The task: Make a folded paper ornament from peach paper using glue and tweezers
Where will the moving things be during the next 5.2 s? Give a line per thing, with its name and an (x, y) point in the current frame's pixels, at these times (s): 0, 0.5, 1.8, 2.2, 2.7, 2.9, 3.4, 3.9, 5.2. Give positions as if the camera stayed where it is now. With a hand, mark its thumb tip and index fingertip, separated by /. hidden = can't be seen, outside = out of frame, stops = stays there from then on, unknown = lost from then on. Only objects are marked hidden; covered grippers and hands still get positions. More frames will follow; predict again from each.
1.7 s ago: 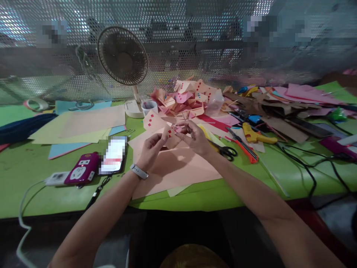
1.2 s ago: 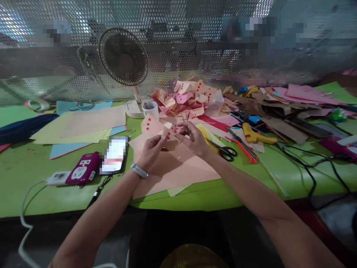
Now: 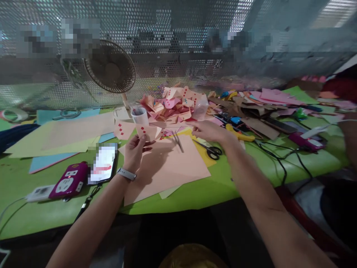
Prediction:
yellow glue gun: (235, 132) (233, 133) (177, 137) (176, 138) (176, 138) (176, 137) (176, 138) (175, 138) (190, 128)
left hand: (148, 135)/(148, 137) (154, 139)/(151, 137) stops
right hand: (196, 133)/(186, 124) (238, 139)/(235, 131) (172, 146)/(174, 147) (170, 147)/(173, 148) (170, 147)/(174, 148) (170, 147)/(174, 148) (170, 147)/(174, 147) (170, 147)/(173, 146) (183, 135)/(183, 132)

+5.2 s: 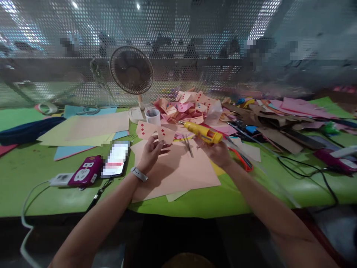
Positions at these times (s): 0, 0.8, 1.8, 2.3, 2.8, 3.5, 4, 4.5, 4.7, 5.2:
yellow glue gun: (205, 133) hidden (189, 141) (189, 141) (189, 141) (189, 140) (189, 141) (189, 142) (186, 146) (244, 142)

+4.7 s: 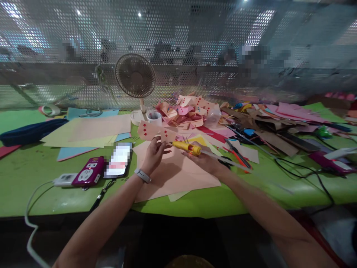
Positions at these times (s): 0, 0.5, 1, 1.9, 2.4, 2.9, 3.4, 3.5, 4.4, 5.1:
peach paper ornament with red dots: (157, 132) (157, 132) (154, 131) (148, 130) (149, 131) (152, 132) stops
metal tweezers: hidden (192, 146) (192, 146) (201, 141) (197, 142) (194, 137) (192, 137) (192, 136) (194, 134) (190, 137)
yellow glue gun: (189, 147) (244, 144) (251, 146) stops
left hand: (168, 142)/(165, 139) (168, 141)/(165, 138) (164, 139)/(161, 137) (160, 137)/(156, 135) (160, 138)/(157, 137) (162, 140)/(159, 137) stops
right hand: (184, 153)/(185, 150) (240, 151)/(242, 137) (255, 147)/(255, 141) (197, 141)/(196, 142) (190, 143)/(190, 146) (185, 135)/(186, 137) (183, 136)/(184, 137) (183, 136)/(184, 138) (185, 134)/(186, 134) (181, 136)/(184, 135)

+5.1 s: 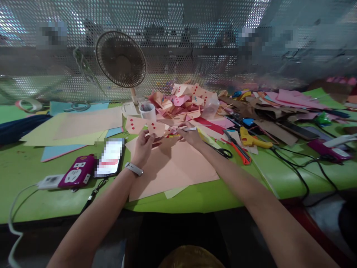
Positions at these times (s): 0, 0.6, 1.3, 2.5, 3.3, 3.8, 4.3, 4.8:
metal tweezers: (186, 130) (185, 131) (185, 130) (190, 128) (190, 128) (189, 128) (193, 126) (190, 129)
left hand: (156, 134)/(153, 132) (156, 134)/(154, 132) (157, 134)/(154, 132) (156, 134)/(154, 132) (157, 134)/(154, 133) (157, 134)/(154, 133) (157, 134)/(154, 133) (161, 135)/(160, 134)
right hand: (176, 129)/(179, 127) (175, 131)/(177, 131) (176, 131)/(177, 130) (181, 129)/(182, 127) (181, 128)/(183, 127) (180, 128)/(182, 126) (182, 123)/(185, 120) (174, 126)/(176, 121)

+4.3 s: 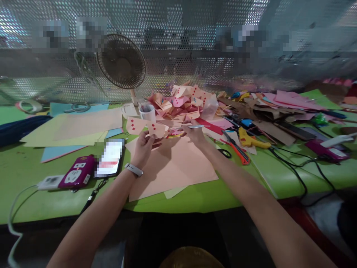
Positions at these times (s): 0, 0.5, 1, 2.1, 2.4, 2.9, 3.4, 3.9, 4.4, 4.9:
peach paper ornament with red dots: (146, 127) (151, 129) (154, 128) (155, 129) (154, 128) (154, 129) (151, 130) (152, 131) (149, 135) (168, 91)
metal tweezers: (192, 127) (189, 129) (189, 130) (190, 131) (188, 132) (182, 134) (186, 135) (182, 136) (178, 139) (203, 107)
left hand: (157, 135)/(154, 133) (161, 136)/(160, 135) (162, 137)/(161, 136) (163, 138)/(161, 137) (163, 138)/(161, 137) (163, 138)/(163, 140) (160, 139)/(160, 143) (161, 138)/(163, 141) (158, 136)/(158, 144) (150, 132)/(156, 132)
right hand: (182, 124)/(184, 121) (173, 126)/(175, 121) (173, 127)/(175, 122) (173, 126)/(175, 126) (175, 126)/(172, 124) (168, 135)/(167, 133) (174, 126)/(169, 124) (166, 136)/(168, 140) (162, 141)/(165, 146) (183, 102)/(186, 110)

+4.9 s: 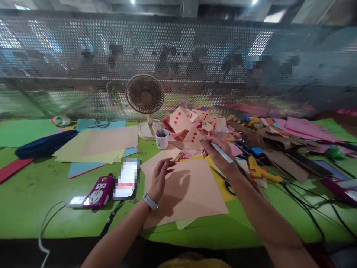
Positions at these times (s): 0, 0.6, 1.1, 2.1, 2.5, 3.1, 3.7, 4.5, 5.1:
peach paper ornament with red dots: (187, 129) (189, 118) hidden hidden hidden hidden hidden hidden hidden
metal tweezers: (220, 151) (202, 121) (219, 164) (214, 160) stops
left hand: (167, 162)/(172, 159) (171, 162)/(172, 160) (176, 165)/(177, 160) (193, 220)/(193, 184) (191, 221)/(191, 185) (184, 210)/(192, 205) (184, 207)/(191, 189) (188, 219)/(192, 194) (181, 216)/(184, 191)
right hand: (201, 141)/(201, 145) (197, 118)/(195, 115) (219, 159)/(212, 155) (195, 174)/(194, 161) (212, 231)/(200, 194) (214, 206)/(210, 199) (201, 184)/(200, 177) (199, 217)/(189, 191) unknown

